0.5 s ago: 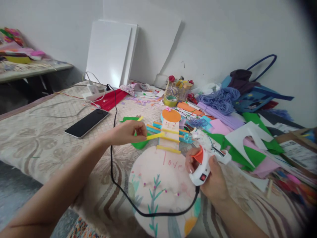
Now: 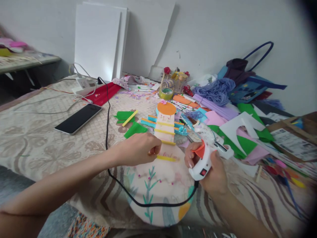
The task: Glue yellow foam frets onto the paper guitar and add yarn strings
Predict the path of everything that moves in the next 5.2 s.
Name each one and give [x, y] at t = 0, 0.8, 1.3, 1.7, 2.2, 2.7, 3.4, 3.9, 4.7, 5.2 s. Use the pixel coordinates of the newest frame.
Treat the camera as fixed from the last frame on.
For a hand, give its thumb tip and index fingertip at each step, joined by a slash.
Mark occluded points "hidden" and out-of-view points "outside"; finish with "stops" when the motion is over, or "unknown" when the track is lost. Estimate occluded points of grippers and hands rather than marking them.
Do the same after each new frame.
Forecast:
white hot glue gun: [208, 143] [206, 143] [205, 142] [204, 142] [204, 142] [204, 142] [226, 164] [223, 161] [217, 159] [217, 161]
yellow foam strip: [164, 157] [163, 159] [163, 156] [162, 155] [163, 155] [163, 153] [165, 133] [164, 130] [166, 132] [168, 133]
left hand: [150, 154]/[154, 157] [150, 155]/[153, 158] [150, 153]/[154, 155] [150, 153]/[154, 154] [151, 152]/[154, 155] [151, 151]/[154, 154] [163, 135]/[163, 138] [164, 134]/[159, 136] [163, 139]/[159, 139] [165, 144]/[159, 140]
right hand: [215, 150]/[194, 152] [211, 150]/[190, 152] [210, 150]/[191, 151] [209, 150]/[190, 153] [208, 150]/[190, 152] [209, 150]/[190, 153] [228, 170]/[200, 165] [220, 167]/[197, 164] [211, 166]/[193, 164] [213, 168]/[191, 165]

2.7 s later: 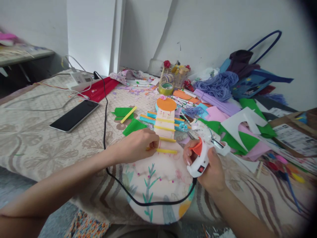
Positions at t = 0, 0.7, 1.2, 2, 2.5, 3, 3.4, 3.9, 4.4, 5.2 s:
white hot glue gun: [207, 139] [230, 162] [227, 159] [220, 158] [220, 159] [232, 166] [286, 169] [248, 157] [230, 152] [201, 180]
yellow foam strip: [163, 151] [165, 130] [164, 127] [166, 129] [168, 130] [165, 131] [162, 131] [159, 132] stops
left hand: [151, 148]/[154, 151] [163, 132]/[163, 135] [164, 131]/[159, 133] [163, 136]/[158, 136] [164, 142]/[158, 137] [164, 138]/[158, 139] [160, 135]/[154, 138] [157, 137]/[154, 140] [156, 138]/[154, 140] [159, 136]/[155, 139]
right hand: [212, 148]/[191, 151] [233, 170]/[202, 163] [223, 166]/[199, 162] [214, 164]/[194, 162] [216, 166]/[193, 163] [229, 177]/[198, 171] [298, 178]/[234, 170] [246, 163]/[209, 161] [230, 163]/[201, 159] [193, 198]/[186, 187]

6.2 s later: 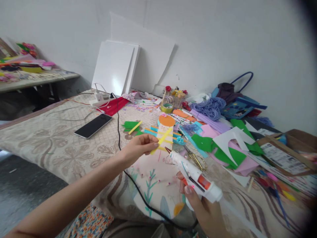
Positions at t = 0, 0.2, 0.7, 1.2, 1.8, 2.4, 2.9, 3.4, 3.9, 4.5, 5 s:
white hot glue gun: [192, 175] [188, 179] [182, 177] [181, 178] [182, 178] [186, 174] [190, 171] [195, 168] [198, 165] [196, 166] [192, 171]
yellow foam strip: [161, 140] [160, 140] [161, 140] [163, 140] [162, 141] [163, 144] [162, 146] [160, 148] [159, 150] [159, 150] [160, 148]
left hand: [161, 146]/[158, 145] [160, 143]/[156, 145] [159, 144]/[159, 144] [161, 144]/[160, 144] [161, 145]/[159, 145] [161, 147]/[158, 147] [160, 149]/[157, 150] [157, 152]/[156, 152] [156, 154]/[156, 154] [156, 153]/[156, 153] [157, 152]/[157, 152]
right hand: [184, 187]/[181, 181] [180, 192]/[179, 184] [177, 189]/[175, 186] [175, 190]/[175, 188] [176, 189]/[176, 193] [180, 188]/[176, 184] [183, 182]/[181, 190] [185, 178]/[184, 185] [190, 174]/[188, 183] [188, 176]/[186, 184] [183, 181]/[183, 191]

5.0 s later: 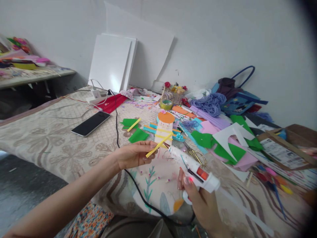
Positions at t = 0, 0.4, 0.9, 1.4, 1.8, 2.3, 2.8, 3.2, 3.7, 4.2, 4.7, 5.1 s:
white hot glue gun: [191, 168] [182, 177] [179, 178] [184, 173] [191, 168] [196, 163] [201, 161] [211, 169] [208, 164] [205, 162] stops
yellow foam strip: [159, 145] [160, 141] [160, 142] [160, 143] [159, 146] [157, 147] [155, 148] [161, 148] [161, 155] stops
right hand: [182, 178]/[182, 188] [176, 194]/[174, 193] [174, 197]/[175, 181] [177, 188]/[177, 192] [183, 179]/[182, 190] [188, 175]/[185, 184] [192, 170]/[189, 184] [205, 175]/[195, 184] [206, 171]/[195, 174] [204, 169]/[193, 171] stops

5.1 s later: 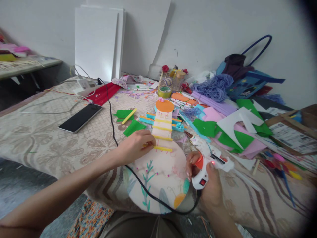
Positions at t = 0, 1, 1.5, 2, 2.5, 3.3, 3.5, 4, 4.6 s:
white hot glue gun: [208, 155] [208, 154] [207, 154] [207, 154] [200, 152] [201, 151] [201, 151] [198, 149] [197, 149]
left hand: [152, 144]/[154, 149] [152, 146]/[153, 151] [152, 147]/[154, 152] [153, 147]/[153, 153] [152, 147]/[153, 153] [148, 156]/[163, 157] [150, 156]/[166, 159] [150, 155]/[166, 160] [135, 148]/[143, 155]
right hand: [206, 162]/[193, 165] [206, 162]/[193, 164] [206, 162]/[192, 164] [205, 162]/[193, 164] [195, 158]/[184, 161] [197, 158]/[185, 159] [196, 158]/[185, 159] [194, 155]/[183, 156] [193, 155]/[182, 158]

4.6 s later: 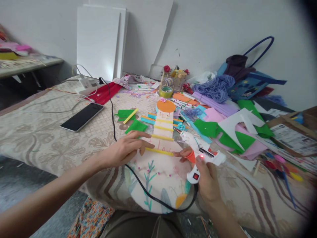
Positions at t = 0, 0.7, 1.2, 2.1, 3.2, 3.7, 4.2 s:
white hot glue gun: [199, 149] [199, 147] [199, 147] [193, 148] [191, 148] [182, 147] [181, 147]
left hand: [136, 148]/[145, 155] [130, 147]/[140, 147] [132, 151]/[142, 154] [135, 155]/[140, 160] [139, 155]/[144, 161] [143, 155]/[148, 162] [143, 155]/[149, 163]
right hand: [195, 156]/[183, 158] [196, 153]/[186, 155] [195, 153]/[185, 154] [187, 157]/[181, 156] [185, 156]/[179, 155] [175, 156]/[170, 152] [175, 156]/[170, 153]

